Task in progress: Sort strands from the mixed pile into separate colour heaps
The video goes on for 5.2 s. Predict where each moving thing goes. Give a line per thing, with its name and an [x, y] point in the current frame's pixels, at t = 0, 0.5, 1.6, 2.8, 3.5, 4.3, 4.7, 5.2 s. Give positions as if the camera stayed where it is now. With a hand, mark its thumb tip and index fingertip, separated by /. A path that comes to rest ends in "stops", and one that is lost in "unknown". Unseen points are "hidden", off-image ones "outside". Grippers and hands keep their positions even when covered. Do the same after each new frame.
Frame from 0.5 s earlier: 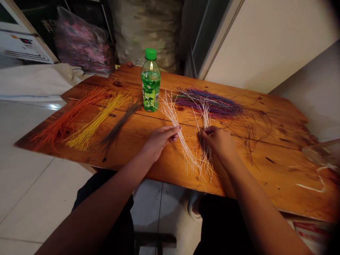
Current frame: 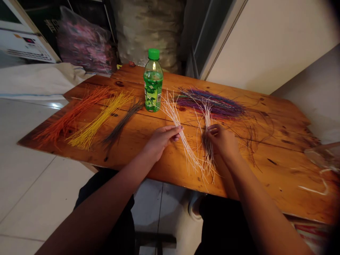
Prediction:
bundle of white strands: [181, 132] [185, 137] [183, 135] [180, 136] [180, 134] [185, 138] [185, 139] [188, 141]
left hand: [184, 129]/[184, 131] [188, 133]/[187, 139] [187, 131]/[186, 135] [183, 130]/[182, 134] [183, 129]/[181, 134] [189, 133]/[187, 140] [189, 135]/[188, 141] [192, 137]/[190, 143]
right hand: [209, 132]/[208, 130] [197, 130]/[196, 122] [212, 124]/[212, 127] [208, 133]/[210, 138] [210, 129]/[211, 134] [191, 129]/[189, 131] stops

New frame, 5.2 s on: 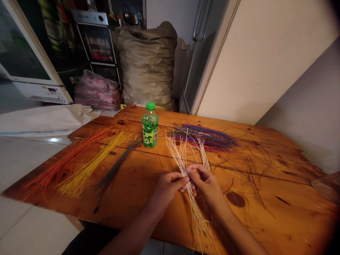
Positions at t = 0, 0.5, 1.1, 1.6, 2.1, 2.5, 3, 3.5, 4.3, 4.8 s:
bundle of white strands: [188, 183] [185, 180] [182, 177] [182, 177] [181, 176] [183, 176] [185, 179] [191, 185] [188, 182] [188, 183]
left hand: [191, 178]/[191, 185] [188, 174]/[187, 182] [185, 172]/[184, 179] [185, 172]/[185, 177] [184, 169]/[184, 173] [185, 170]/[185, 175] [186, 171]/[186, 177] [193, 178]/[193, 185] [189, 175]/[189, 180] [188, 175]/[189, 180]
right hand: [188, 169]/[186, 172] [199, 166]/[200, 166] [207, 170]/[210, 175] [206, 169]/[209, 175] [209, 164]/[211, 169] [215, 159]/[216, 162] [231, 155]/[230, 157] [192, 170]/[191, 172] [207, 167]/[209, 170] [197, 180]/[200, 181]

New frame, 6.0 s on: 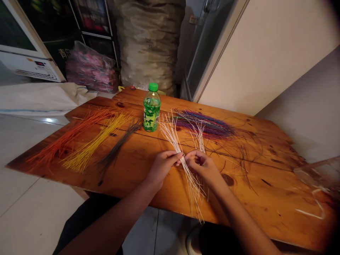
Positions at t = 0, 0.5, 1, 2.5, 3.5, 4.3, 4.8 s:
right hand: [187, 160]/[187, 160] [200, 150]/[200, 154] [197, 160]/[199, 162] [196, 157]/[197, 156] [202, 150]/[201, 151] [195, 151]/[197, 152] [202, 142]/[202, 144]

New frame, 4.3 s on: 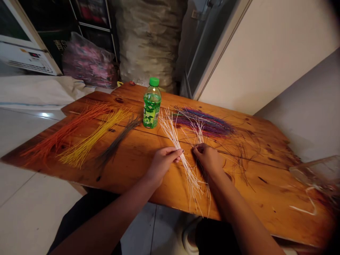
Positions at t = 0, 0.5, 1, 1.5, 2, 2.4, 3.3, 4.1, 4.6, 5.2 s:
bundle of white strands: [182, 155] [182, 155] [184, 158] [184, 159] [188, 161] [190, 162] [182, 153] [181, 151] stops
left hand: [184, 150]/[184, 156] [184, 150]/[184, 156] [186, 153]/[186, 159] [187, 154]/[187, 159] [192, 157]/[191, 163] [193, 158]/[192, 164] [183, 147]/[181, 154] [183, 146]/[181, 154] [182, 146]/[181, 153] [180, 145]/[180, 151]
right hand: [194, 148]/[196, 150] [202, 140]/[201, 141] [198, 141]/[198, 144] [193, 142]/[193, 142] [197, 138]/[197, 138] [198, 137]/[198, 140] [182, 160]/[180, 160] [179, 161]/[180, 167] unknown

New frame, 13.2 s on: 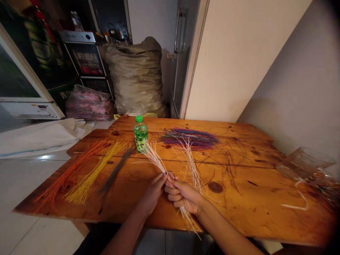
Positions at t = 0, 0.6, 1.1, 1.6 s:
bundle of white strands: [171, 181] [155, 171] [168, 181] [169, 182]
left hand: [168, 173]/[173, 178] [157, 164]/[156, 171] [171, 171]/[168, 180] [171, 173]/[170, 182]
right hand: [168, 177]/[172, 187] [193, 159]/[191, 161] [190, 165]/[192, 168] [189, 164]/[191, 167]

